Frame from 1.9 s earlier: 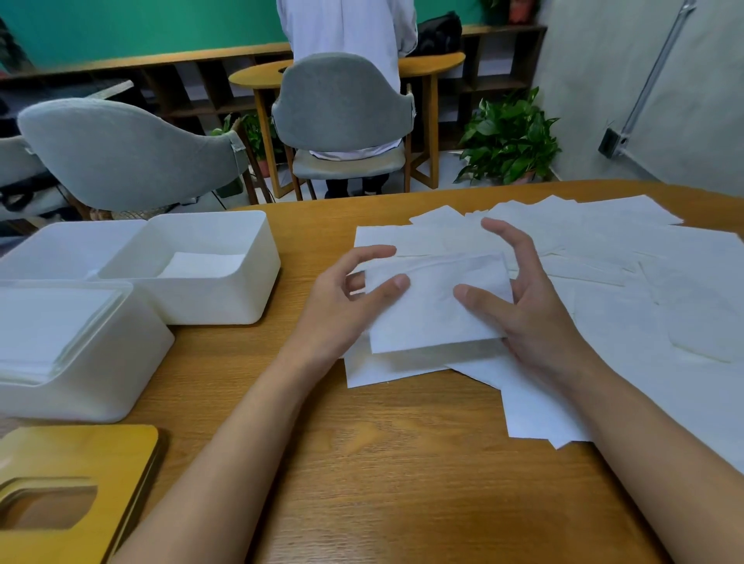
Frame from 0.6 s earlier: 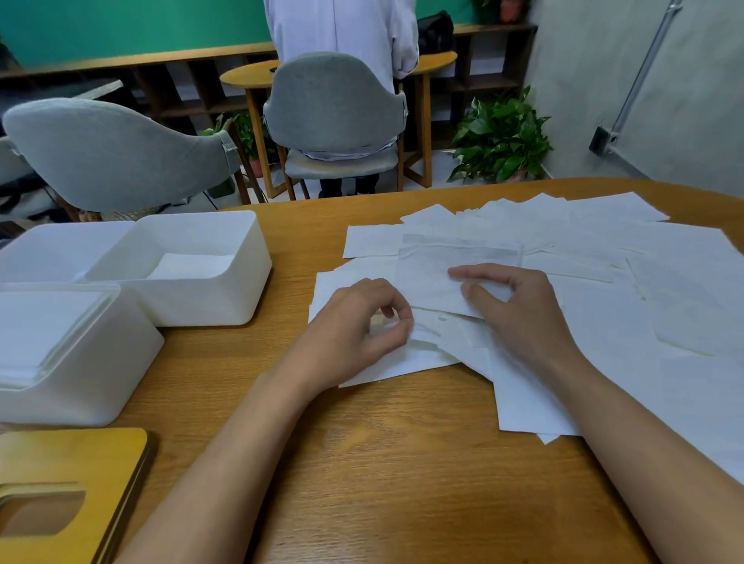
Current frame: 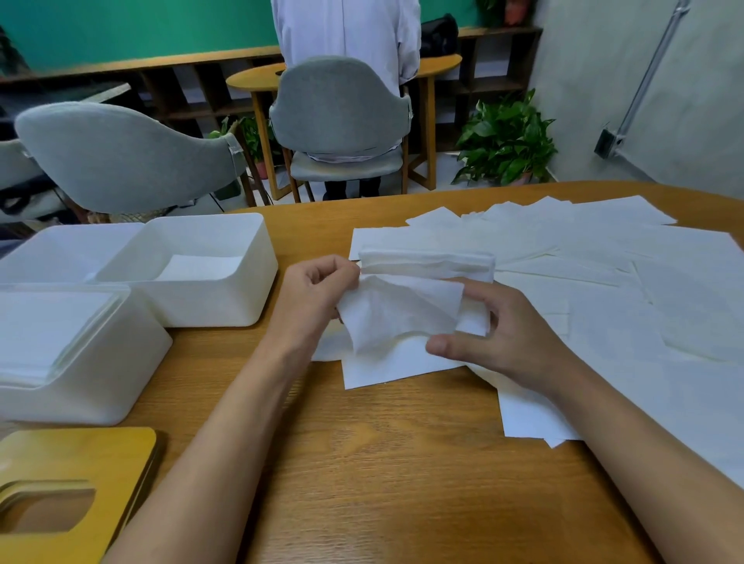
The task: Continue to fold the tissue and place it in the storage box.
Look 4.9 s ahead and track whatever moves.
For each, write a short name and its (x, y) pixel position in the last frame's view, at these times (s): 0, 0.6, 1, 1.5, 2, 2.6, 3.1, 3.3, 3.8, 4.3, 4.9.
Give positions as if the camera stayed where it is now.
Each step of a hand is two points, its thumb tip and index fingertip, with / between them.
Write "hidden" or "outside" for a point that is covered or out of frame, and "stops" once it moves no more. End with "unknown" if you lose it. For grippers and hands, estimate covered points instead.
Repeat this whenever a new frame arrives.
stack of white tissues: (425, 273) (430, 285) (424, 289) (428, 290) (457, 279) (433, 284) (426, 299) (429, 301) (437, 304) (441, 288) (443, 280)
left hand: (361, 276)/(360, 290) (387, 269)/(385, 255) (400, 280)/(391, 258) (397, 276)/(381, 241) (418, 355)/(411, 333) (423, 309)/(424, 299) (409, 290)/(392, 253) (413, 292)/(391, 252) (411, 285)/(402, 241) (414, 302)/(391, 257) (414, 316)/(414, 315)
right hand: (428, 346)/(417, 293) (444, 293)/(438, 264) (444, 287)/(442, 250) (445, 293)/(455, 229) (473, 288)/(453, 277) (427, 327)/(420, 303) (444, 298)/(439, 266) (445, 295)/(450, 239) (444, 293)/(476, 225) (463, 292)/(447, 278) (457, 289)/(444, 273)

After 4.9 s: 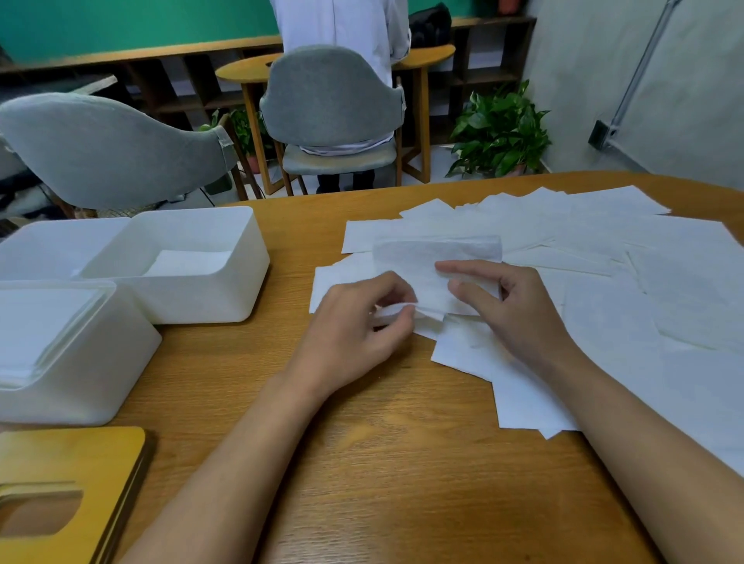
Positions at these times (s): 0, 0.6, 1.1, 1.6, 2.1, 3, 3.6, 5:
stack of white tissues: (437, 272) (414, 297) (416, 302) (423, 294) (455, 269) (442, 264) (423, 289) (415, 288)
left hand: (409, 309)/(409, 308) (393, 275)/(382, 247) (398, 277)/(384, 253) (399, 278)/(377, 235) (454, 373)/(457, 347) (388, 271)/(400, 268) (391, 274)/(379, 247) (387, 278)/(373, 248)
right hand: (452, 281)/(439, 265) (442, 284)/(438, 250) (430, 294)/(448, 217) (446, 289)/(430, 267) (477, 276)/(455, 266) (481, 254)/(444, 269) (441, 284)/(438, 256) (441, 298)/(427, 279)

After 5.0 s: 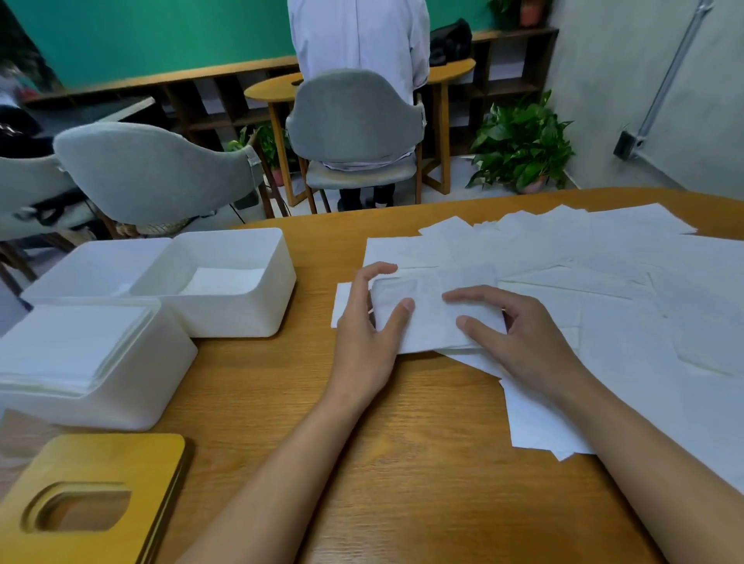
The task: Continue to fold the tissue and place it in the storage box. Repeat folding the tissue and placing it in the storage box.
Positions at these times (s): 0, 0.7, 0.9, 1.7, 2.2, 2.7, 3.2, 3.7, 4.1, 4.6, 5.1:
stack of white tissues: (435, 308) (361, 276) (277, 263) (221, 273) stops
stack of white tissues: hidden hidden hidden hidden hidden (360, 298) (411, 318) (401, 338) (365, 315) (386, 310) (394, 329)
left hand: (407, 298)/(394, 269) (343, 278)/(338, 243) (254, 265)/(246, 227) (203, 271)/(211, 250) (199, 263)/(205, 238) (330, 295)/(335, 271) (402, 336)/(404, 303) (370, 328)/(379, 324) (349, 282)/(354, 279) (351, 286)/(357, 279) (386, 304)/(389, 304)
right hand: (460, 318)/(446, 299) (393, 279)/(387, 238) (321, 265)/(323, 229) (242, 279)/(251, 251) (240, 262)/(243, 233) (372, 289)/(372, 262) (418, 340)/(418, 295) (403, 358)/(401, 311) (412, 322)/(408, 291) (425, 313)/(438, 253) (426, 302)/(419, 313)

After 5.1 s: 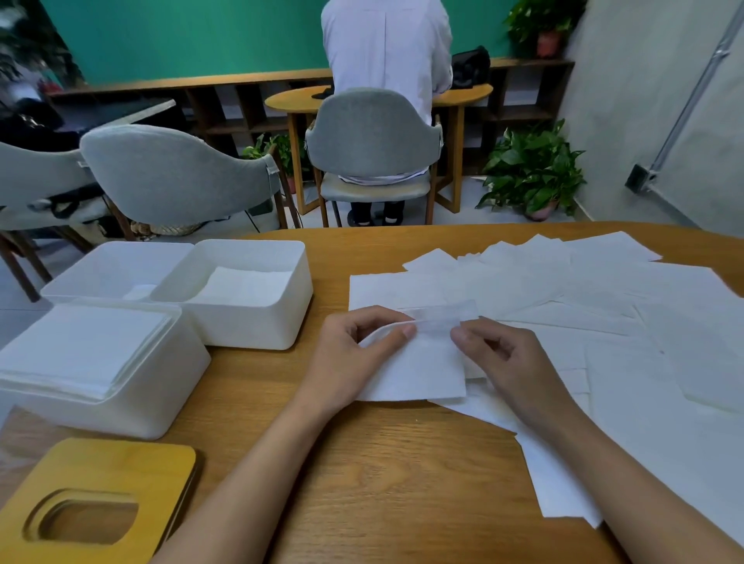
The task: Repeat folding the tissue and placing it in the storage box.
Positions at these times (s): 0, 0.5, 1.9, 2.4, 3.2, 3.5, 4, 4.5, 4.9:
stack of white tissues: (416, 355) (434, 348) (465, 334) (471, 324) (446, 352) (446, 352) (449, 340) (478, 322) (472, 321)
left hand: (408, 328)/(411, 328) (408, 325)/(400, 298) (428, 361)/(419, 333) (455, 389)/(455, 388) (408, 320)/(406, 302) (405, 319)/(401, 300) (408, 326)/(398, 292) (432, 372)/(425, 363) (430, 361)/(435, 355)
right hand: (451, 330)/(443, 340) (466, 329)/(457, 323) (486, 330)/(468, 323) (483, 325)/(466, 317) (459, 339)/(458, 336) (461, 337)/(458, 334) (462, 341)/(452, 317) (490, 327)/(474, 309) (477, 328)/(465, 310)

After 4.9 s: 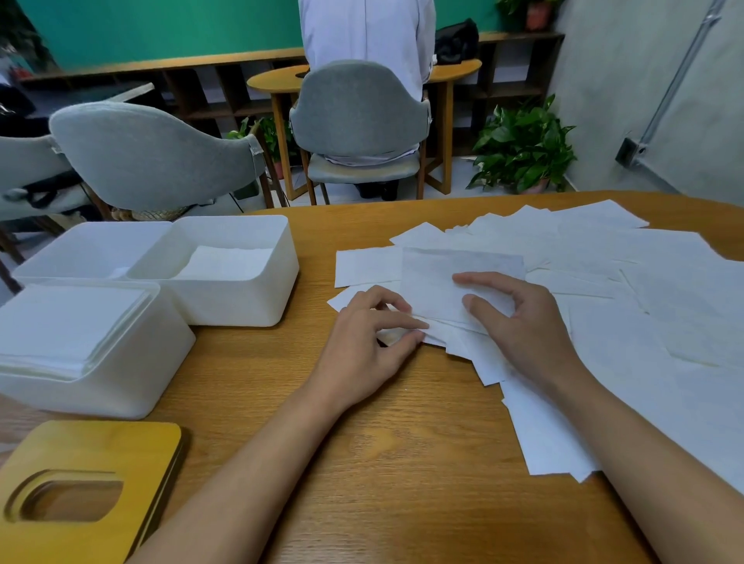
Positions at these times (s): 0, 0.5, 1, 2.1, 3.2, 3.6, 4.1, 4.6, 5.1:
stack of white tissues: (460, 288) (463, 287) (436, 297) (439, 313) (430, 321) (424, 329) (431, 314) (436, 312) (467, 288)
left hand: (419, 331)/(424, 324) (409, 319)/(411, 319) (370, 285)/(377, 288) (404, 296)/(400, 296) (411, 308)/(404, 265) (420, 309)/(403, 252) (417, 311)/(396, 254) (405, 300)/(386, 254) (423, 348)/(424, 345)
right hand: (465, 295)/(454, 277) (468, 291)/(458, 275) (442, 339)/(428, 295) (453, 300)/(471, 243) (442, 314)/(433, 288) (431, 322)/(425, 277) (440, 314)/(477, 231) (450, 314)/(434, 301) (484, 298)/(461, 275)

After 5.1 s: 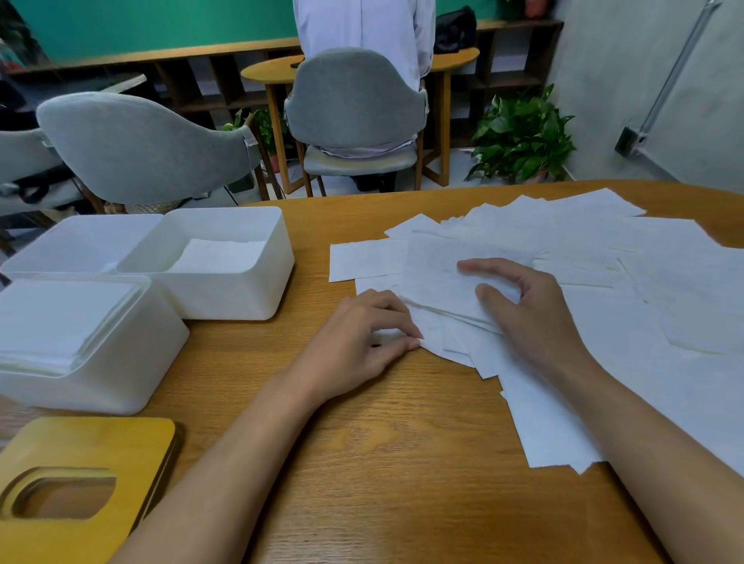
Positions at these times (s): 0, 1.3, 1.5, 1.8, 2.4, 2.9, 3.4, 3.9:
stack of white tissues: (465, 279) (432, 307) (432, 301) (477, 270) (473, 272) (437, 285) (425, 310) (423, 307)
left hand: (420, 340)/(421, 337) (402, 283)/(380, 242) (398, 287)/(383, 249) (393, 305)/(387, 268) (388, 305)/(387, 305) (376, 294)/(389, 292) (405, 295)/(392, 253) (393, 286)/(373, 251)
right hand: (482, 288)/(459, 266) (446, 299)/(469, 219) (448, 298)/(440, 255) (492, 277)/(474, 256) (484, 280)/(467, 258) (454, 293)/(432, 304) (438, 302)/(438, 247) (433, 318)/(419, 286)

